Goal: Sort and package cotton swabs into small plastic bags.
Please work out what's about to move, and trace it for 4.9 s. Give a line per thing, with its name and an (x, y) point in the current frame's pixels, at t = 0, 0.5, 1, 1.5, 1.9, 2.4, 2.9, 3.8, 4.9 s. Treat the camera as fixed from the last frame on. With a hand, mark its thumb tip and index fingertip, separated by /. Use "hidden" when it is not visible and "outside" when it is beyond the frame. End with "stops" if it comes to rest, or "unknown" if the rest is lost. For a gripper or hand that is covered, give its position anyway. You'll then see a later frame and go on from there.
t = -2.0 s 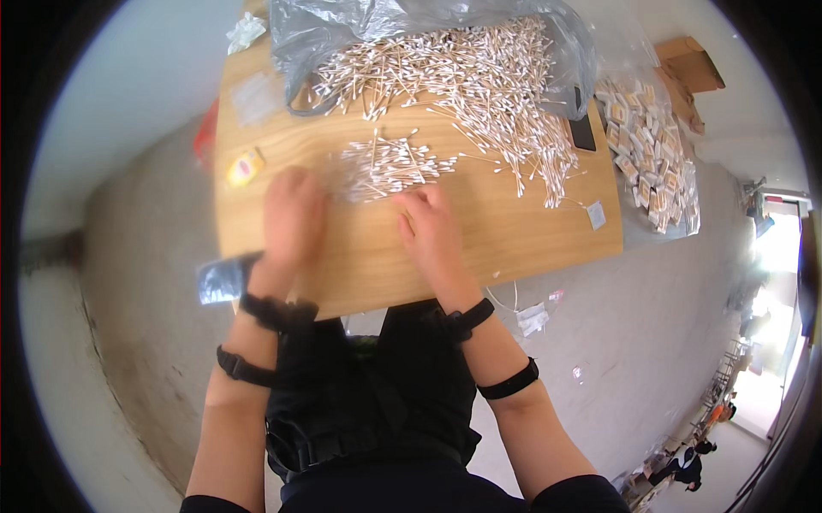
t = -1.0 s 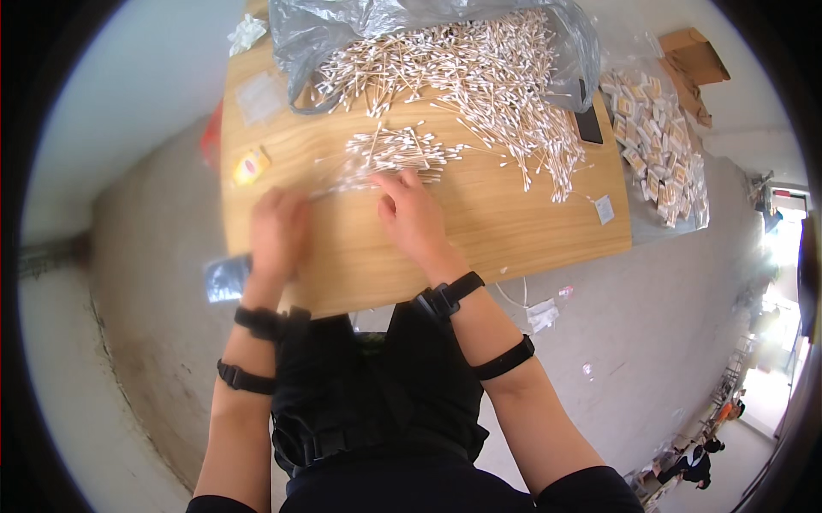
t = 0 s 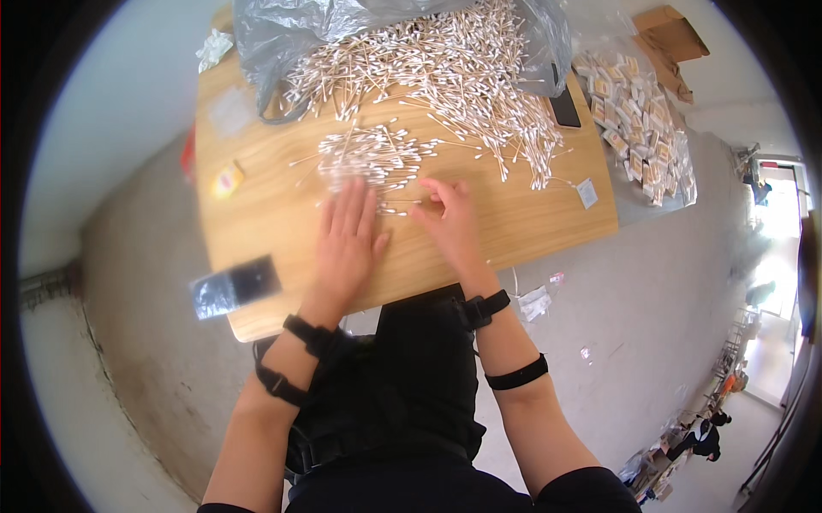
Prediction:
batch of cotton swabs: (372, 160) (373, 164) (371, 165) (371, 177) (375, 181) (374, 183) (369, 194) (376, 204) (375, 206)
left hand: (384, 234)/(374, 190) (407, 258)/(375, 201) (413, 220)/(378, 158) (416, 235)/(380, 174) unknown
right hand: (421, 203)/(426, 182) (408, 209)/(410, 206) (412, 165)/(425, 146) (407, 182)/(407, 168) (398, 155)/(398, 150) (398, 167)/(398, 154) (396, 183)/(396, 174) (412, 181)/(409, 172) (404, 184)/(409, 168)

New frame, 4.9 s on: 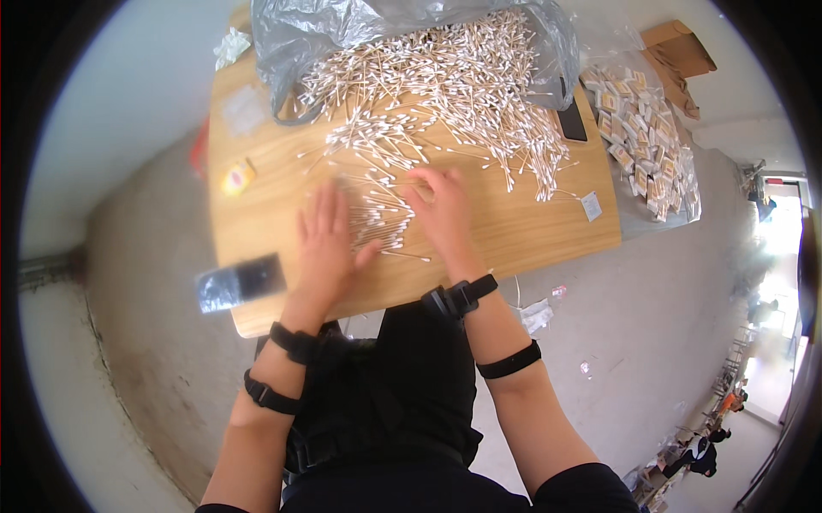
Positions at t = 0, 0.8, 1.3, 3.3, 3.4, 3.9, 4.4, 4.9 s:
batch of cotton swabs: (380, 212) (379, 215) (378, 219) (373, 214) (374, 215) (375, 228) (374, 227) (374, 234)
left hand: (380, 244)/(341, 190) (416, 259)/(381, 189) (417, 261)/(387, 194) (386, 248)/(353, 186) (395, 252)/(365, 190) (402, 276)/(375, 210) (384, 270)/(356, 199) (391, 287)/(367, 211)
right hand: (410, 191)/(415, 175) (436, 182)/(436, 177) (415, 185)/(412, 180) (422, 198)/(413, 181) (427, 199)/(417, 181) (421, 207)/(409, 188) (407, 216)/(405, 194) (442, 200)/(432, 180)

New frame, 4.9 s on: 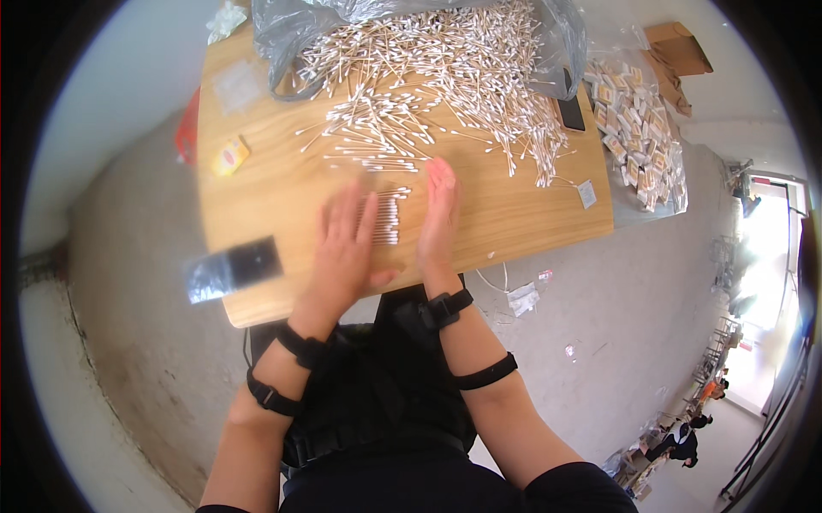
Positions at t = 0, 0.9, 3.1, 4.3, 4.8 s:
batch of cotton swabs: (375, 215) (373, 221) (374, 231) stops
left hand: (391, 270)/(368, 192) (395, 278)/(361, 194) (394, 269)/(363, 188) (391, 217)/(367, 149) (401, 227)/(382, 161)
right hand: (448, 182)/(435, 162) (451, 196)/(427, 172) (412, 186)/(394, 168) (395, 161)/(394, 153) (400, 158)/(395, 151)

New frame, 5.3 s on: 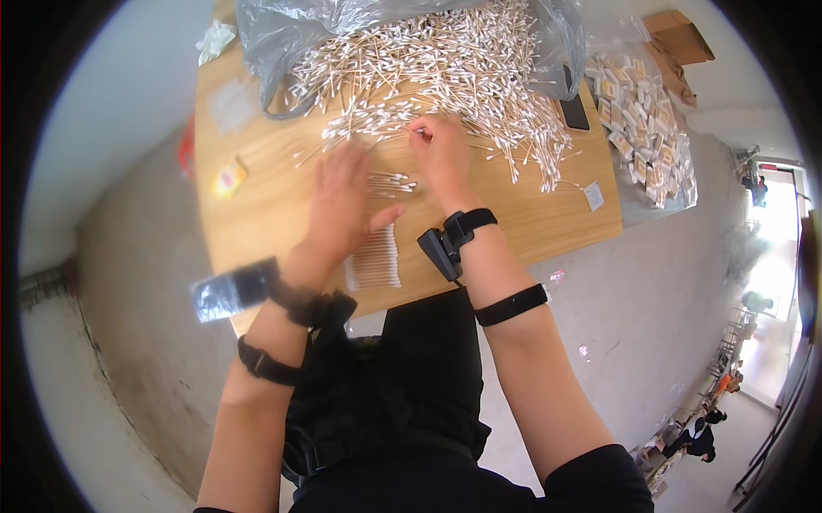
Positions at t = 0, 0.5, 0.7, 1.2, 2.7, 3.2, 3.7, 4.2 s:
left hand: (399, 207)/(363, 154) (379, 203)/(372, 166) (393, 207)/(382, 156) (403, 222)/(378, 157) (419, 210)/(381, 140) unknown
right hand: (410, 136)/(412, 131) (398, 161)/(399, 156) (395, 164)/(393, 159) (410, 144)/(409, 143) (400, 156)/(400, 150) (399, 151)/(400, 150) (438, 160)/(429, 142) (436, 150)/(414, 137)

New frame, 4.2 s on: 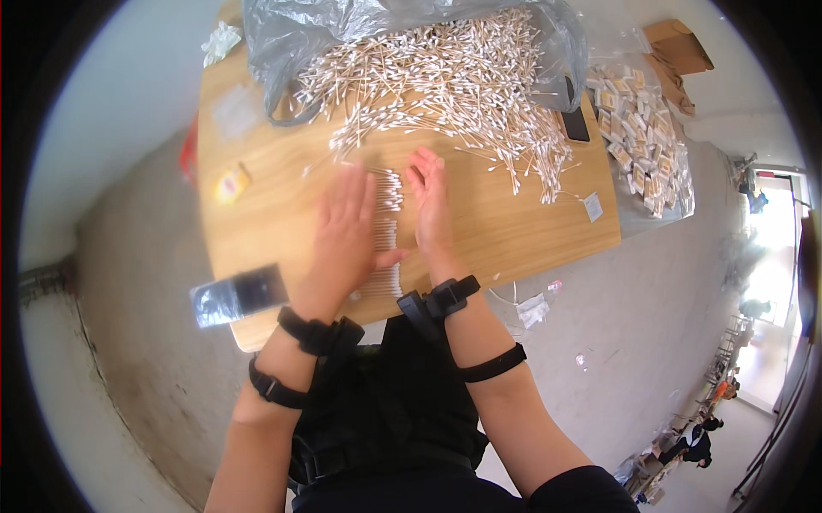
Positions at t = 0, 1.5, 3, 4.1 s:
right hand: (440, 162)/(417, 147) (442, 170)/(413, 158) (427, 146)/(405, 131) (400, 497)/(391, 506)

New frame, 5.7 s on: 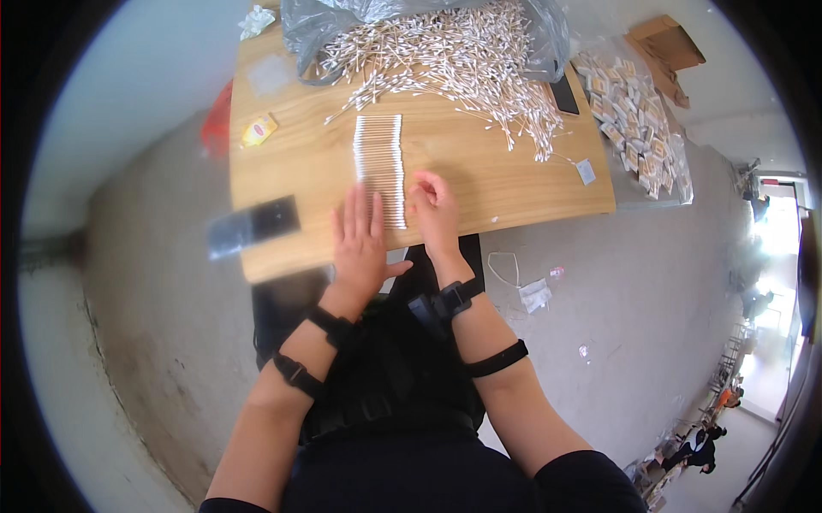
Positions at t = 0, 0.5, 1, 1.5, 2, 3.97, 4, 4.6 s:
batch of cotton swabs: (380, 172) (377, 173) (376, 172) (376, 171) (378, 154) stops
small bundle of cotton swabs: hidden hidden hidden hidden (379, 218) (271, 225) (271, 224) (257, 230)
right hand: (410, 184)/(412, 174) (398, 202)/(397, 193) (399, 201)/(395, 194) (398, 203)/(393, 195) (410, 193)/(410, 178) (281, 190)/(272, 169) (279, 191)/(270, 170) (265, 192)/(258, 170)

